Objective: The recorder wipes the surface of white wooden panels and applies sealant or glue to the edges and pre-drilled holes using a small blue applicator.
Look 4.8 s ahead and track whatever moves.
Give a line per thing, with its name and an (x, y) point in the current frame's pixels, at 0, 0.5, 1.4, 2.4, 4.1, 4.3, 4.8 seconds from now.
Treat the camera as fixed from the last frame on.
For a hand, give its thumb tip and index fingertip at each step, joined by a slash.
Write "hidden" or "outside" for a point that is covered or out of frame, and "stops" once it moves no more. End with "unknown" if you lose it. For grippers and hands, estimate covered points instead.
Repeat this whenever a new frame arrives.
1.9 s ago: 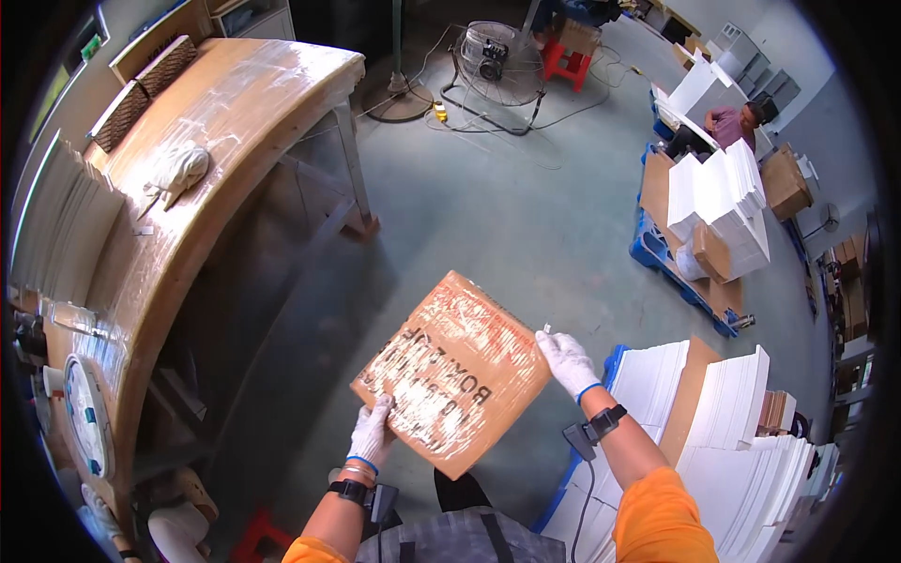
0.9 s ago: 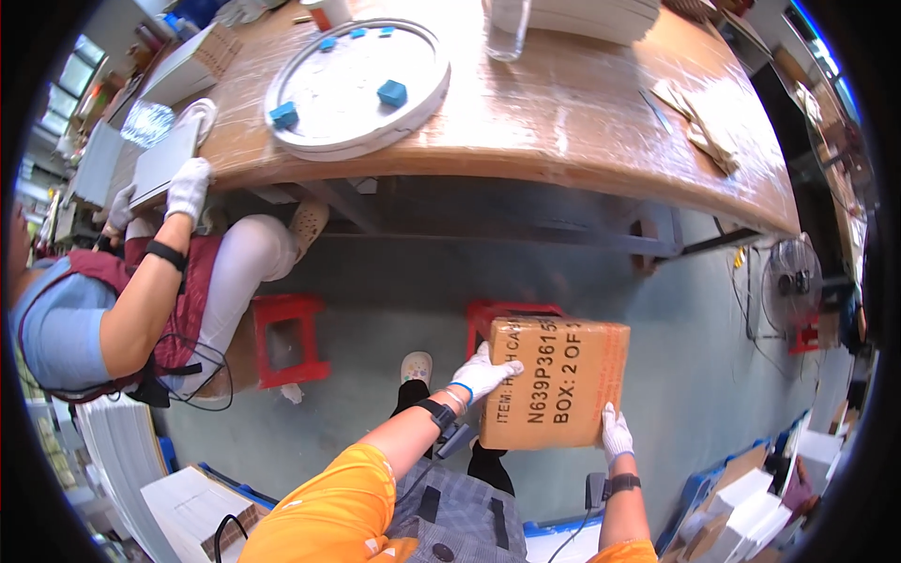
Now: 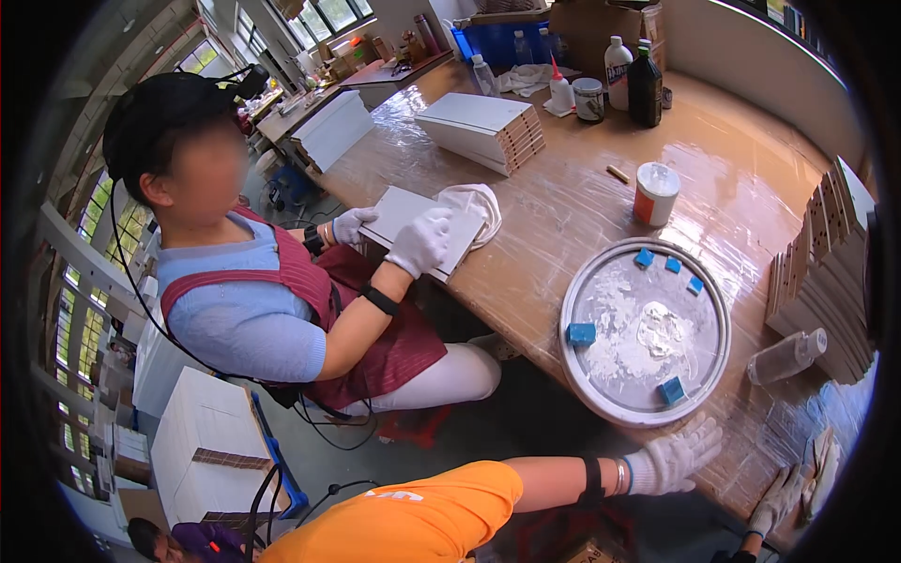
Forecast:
white wiping cloth: (821, 472) (821, 472) (821, 472) (821, 472) (821, 472) (821, 472) (817, 449)
left hand: (687, 487)/(720, 446) (677, 489)/(711, 456) (685, 492)/(708, 472) (682, 476)/(708, 449) (708, 418)/(680, 420) (707, 418)/(680, 420) (729, 423)/(709, 403)
right hand: (786, 472)/(799, 466) (787, 470)/(798, 463) (767, 500)/(788, 483) (774, 472)/(784, 460) (765, 477)/(774, 469) (765, 479)/(774, 470) (815, 465)/(829, 447)

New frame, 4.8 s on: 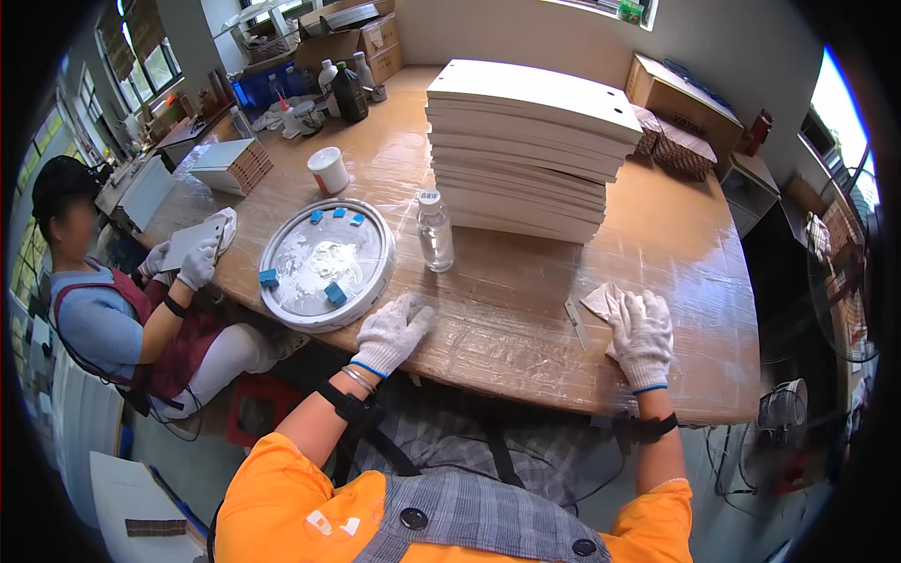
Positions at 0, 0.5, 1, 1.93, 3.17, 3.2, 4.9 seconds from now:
white wiping cloth: (611, 310) (613, 317) (615, 313) (617, 311) (419, 385) (409, 387) (405, 374)
white wooden panel with drilled holes: (535, 93) (535, 93) (542, 86) (514, 175) (531, 375) (528, 374) (559, 337)
left hand: (428, 311)/(410, 304) (447, 147)/(411, 100) (473, 120)/(449, 89) (387, 191)/(408, 191) (439, 384)/(449, 383) (433, 385)/(444, 385) (447, 396)/(454, 359)
right hand: (611, 322)/(626, 300) (628, 333)/(645, 312) (627, 327)/(646, 309) (630, 329)/(644, 311) (448, 411)/(451, 358) (435, 414)/(431, 366) (442, 395)/(441, 339)

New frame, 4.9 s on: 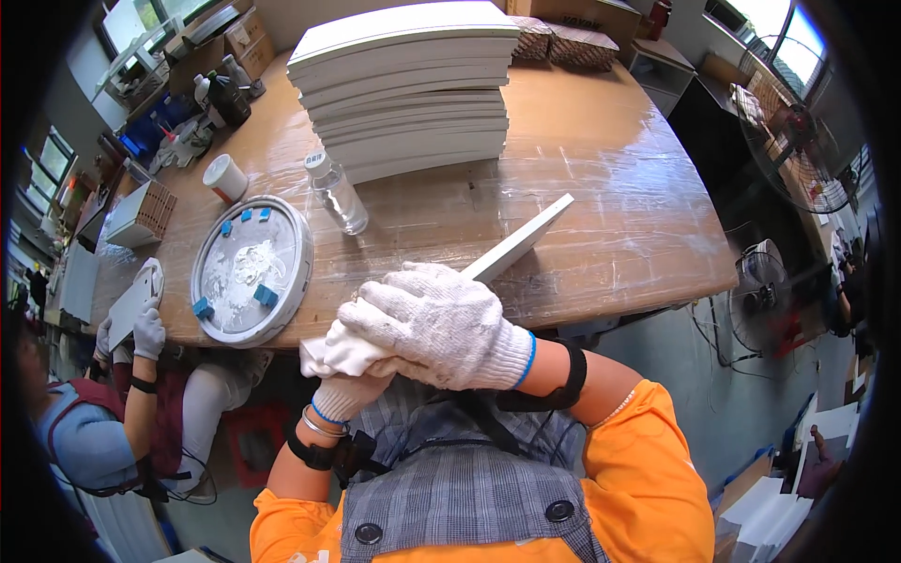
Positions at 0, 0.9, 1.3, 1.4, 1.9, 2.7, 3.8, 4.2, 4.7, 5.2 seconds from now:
white wiping cloth: (345, 349) (482, 229) (485, 241) (449, 243) (582, 221) (554, 204) (590, 241) stops
white wooden panel with drilled holes: (500, 256) (447, 315) (450, 312) (456, 309) (464, 304) (424, 314) (424, 309) stops
small blue applicator block: (265, 296) (265, 296) (265, 296) (265, 296) (265, 296) (265, 296) (269, 291) (288, 322) (318, 391) (340, 406)
left hand: (409, 356)/(400, 315) (391, 355)/(399, 332) (379, 347)/(408, 349) (370, 341)/(410, 338) (367, 334)/(401, 332) (358, 351)/(374, 335) (283, 282)/(257, 309) (295, 335)/(273, 315) (326, 403)/(298, 372) (337, 418)/(330, 387)
right hand: (391, 357)/(365, 298) (505, 263)/(503, 223) (497, 239)/(488, 205) (436, 289)/(421, 253) (586, 250)/(577, 221) (556, 234)/(557, 207) (471, 278)/(464, 246) stops

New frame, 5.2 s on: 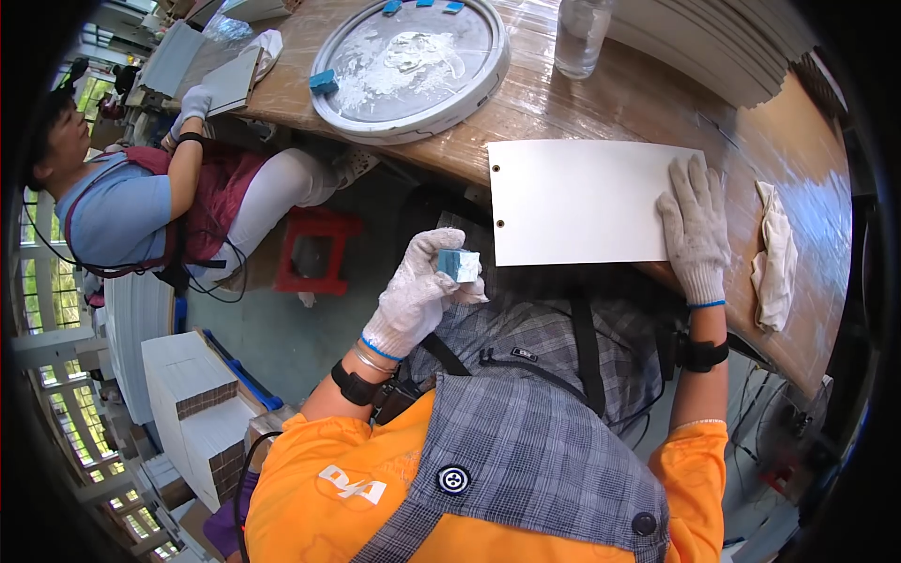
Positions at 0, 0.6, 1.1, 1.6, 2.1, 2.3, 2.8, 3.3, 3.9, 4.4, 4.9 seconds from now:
small blue applicator block: (458, 266) (474, 264) (496, 274) (486, 274) (501, 277) (473, 270) (498, 272) (479, 271) (494, 281) (485, 275) (491, 272)
left hand: (451, 281)/(456, 237) (480, 283)/(459, 236) (492, 281)/(498, 243) (486, 279)/(497, 244) (491, 281)/(506, 243) (474, 273)/(483, 236) (494, 277)/(504, 235) (481, 276)/(487, 235) (487, 279)/(504, 249) (483, 280)/(494, 245) (487, 279)/(500, 239)

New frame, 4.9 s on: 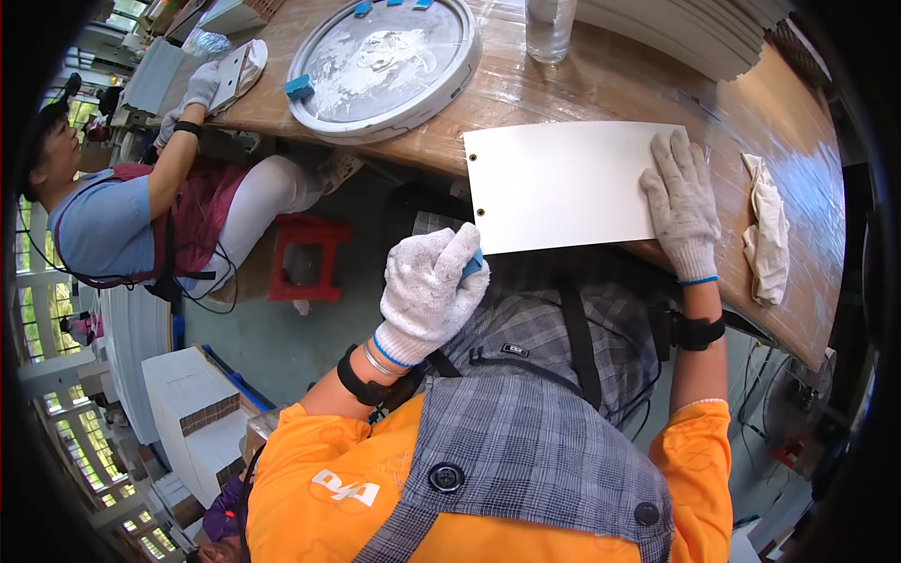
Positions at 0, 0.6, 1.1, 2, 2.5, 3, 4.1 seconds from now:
white wooden panel with drilled holes: (573, 186) (576, 186) (592, 185) (585, 179) (683, 148) (740, 236) (825, 229)
small blue applicator block: (473, 262) (441, 206) (371, 76) (386, 89) stops
left hand: (471, 270)/(480, 227) (445, 223)/(444, 185) (415, 116)/(386, 73) (391, 174)/(358, 131) (502, 224)/(503, 136) (717, 209)/(710, 205) (629, 207)/(627, 176)
right hand: (651, 176)/(660, 140) (651, 180)/(662, 144) (624, 287)/(633, 258) (604, 235)/(603, 186) (762, 234)/(755, 202) (702, 349)/(707, 317) (828, 267)/(827, 262)

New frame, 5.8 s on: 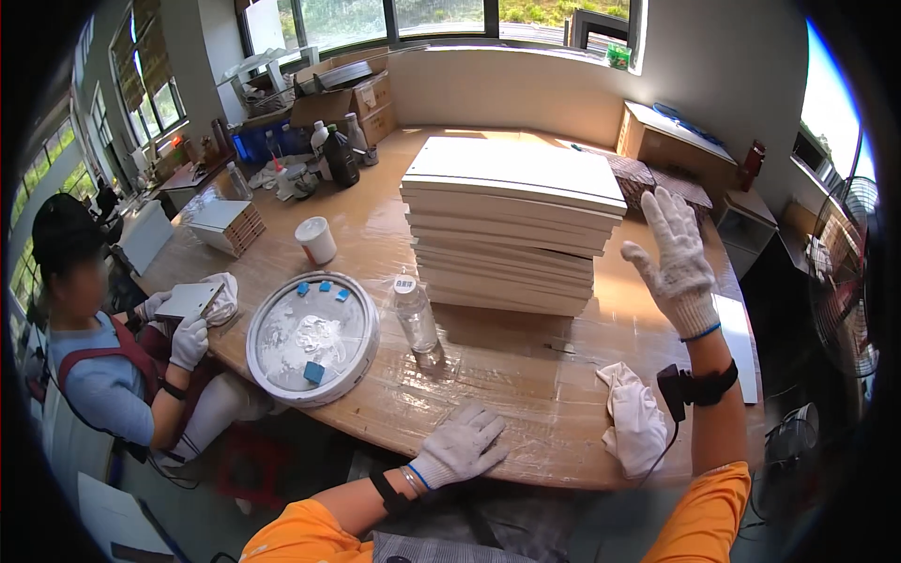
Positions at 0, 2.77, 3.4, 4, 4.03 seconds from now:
white wiping cloth: (633, 419) (655, 392) (408, 488) (375, 496) (377, 489)
white wooden panel with drilled holes: (514, 169) (481, 433) (488, 454) (484, 450) (481, 444)
left hand: (505, 448)/(500, 426) (430, 458)/(434, 445) (405, 472)/(417, 458) stops
right hand: (638, 256)/(660, 209) (704, 369)/(703, 357) (414, 513)/(406, 471) (419, 519)/(406, 483) (412, 520)/(400, 487)

